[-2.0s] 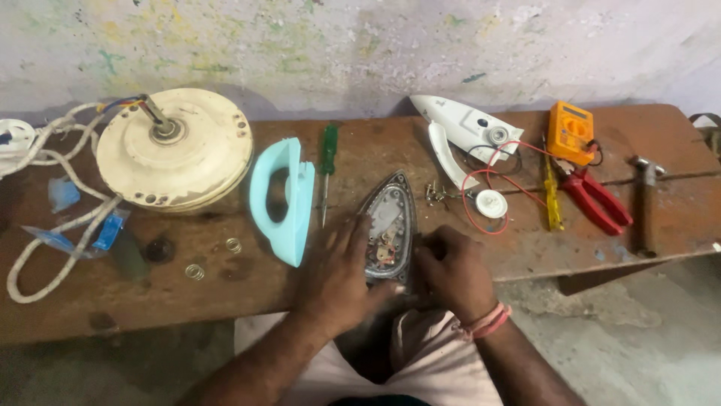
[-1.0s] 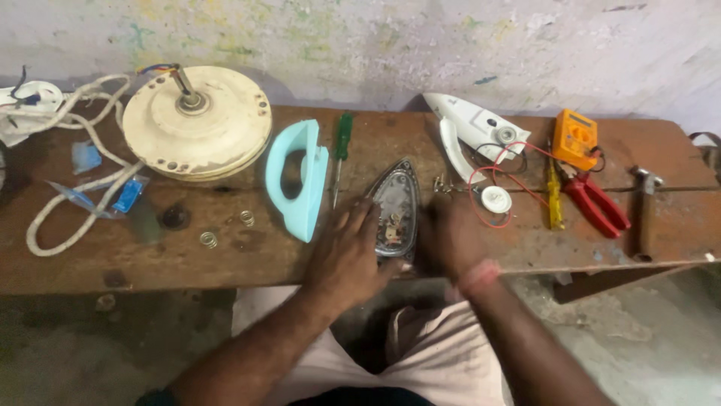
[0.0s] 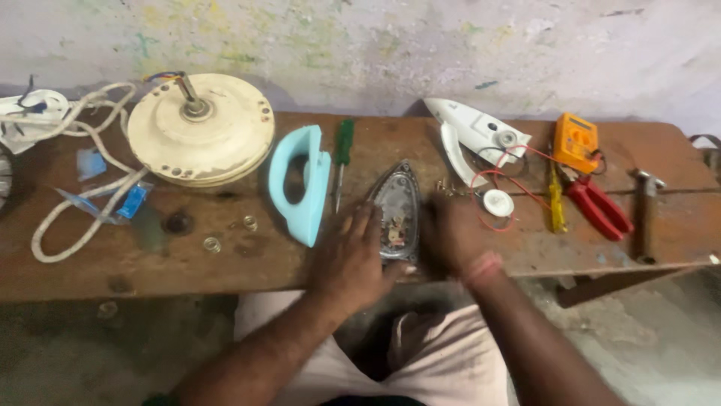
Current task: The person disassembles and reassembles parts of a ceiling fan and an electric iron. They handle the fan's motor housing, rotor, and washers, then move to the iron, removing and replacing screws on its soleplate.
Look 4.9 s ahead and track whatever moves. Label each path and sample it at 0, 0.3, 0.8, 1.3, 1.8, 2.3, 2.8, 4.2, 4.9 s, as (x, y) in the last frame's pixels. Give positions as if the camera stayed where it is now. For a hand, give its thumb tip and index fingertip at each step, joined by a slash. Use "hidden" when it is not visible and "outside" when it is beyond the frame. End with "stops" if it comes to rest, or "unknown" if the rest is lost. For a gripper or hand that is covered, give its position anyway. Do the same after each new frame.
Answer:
right hand: (421, 209)/(428, 212) (414, 183)/(419, 185) (414, 179)/(415, 180) (415, 180)/(416, 180) (415, 184)/(416, 182) (415, 184)/(416, 184) (417, 190)/(419, 190) (410, 175)/(413, 173) (414, 178)/(416, 179)

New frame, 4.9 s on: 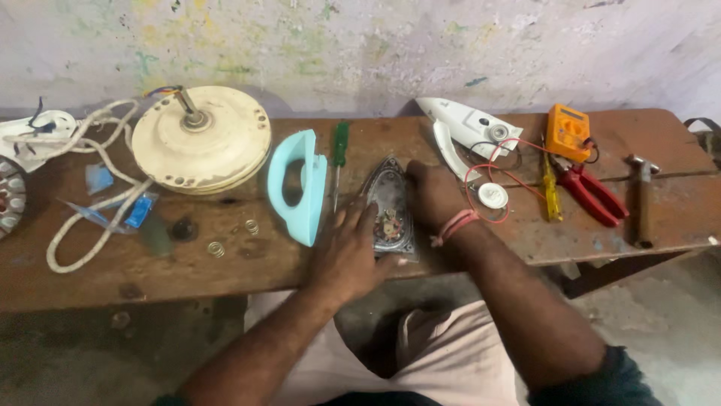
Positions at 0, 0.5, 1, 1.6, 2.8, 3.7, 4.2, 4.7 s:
small dark brown piece of sandpaper: hidden hidden hidden hidden (455, 178) (426, 265) (407, 268) (445, 232)
left hand: (398, 258)/(370, 200) (397, 258)/(370, 200) (399, 257)/(372, 198) (396, 258)/(369, 200) (400, 256)/(371, 195) (406, 278)/(404, 255) (400, 273)/(397, 285) (405, 251)/(392, 223)
right hand: (410, 174)/(412, 176) (406, 171)/(408, 171) (407, 172)/(409, 173) (402, 179)/(401, 171) (460, 166)/(456, 176) (447, 268)/(453, 259) (435, 294)/(448, 259) (448, 247)/(454, 225)

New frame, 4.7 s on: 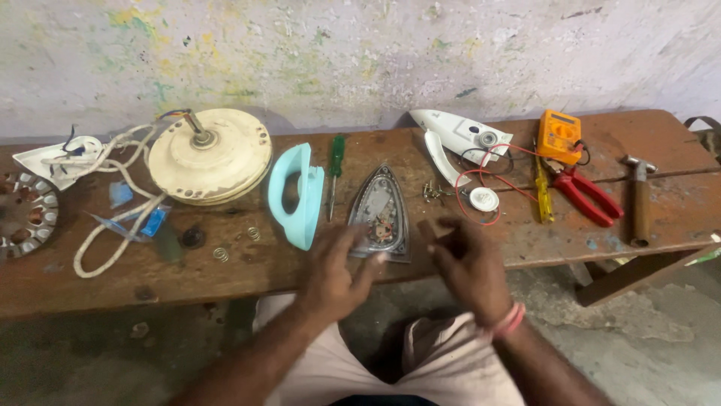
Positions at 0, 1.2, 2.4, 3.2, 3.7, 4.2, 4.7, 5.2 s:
small dark brown piece of sandpaper: (428, 235) (403, 229) (400, 195) (398, 191) hidden hidden hidden hidden
left hand: (385, 253)/(373, 227) (385, 261)/(354, 205) stops
right hand: (431, 249)/(437, 228) (404, 230)/(409, 225) (396, 192)/(406, 194) (397, 182)/(403, 188) (392, 179)/(396, 180) (389, 175)/(394, 176) stops

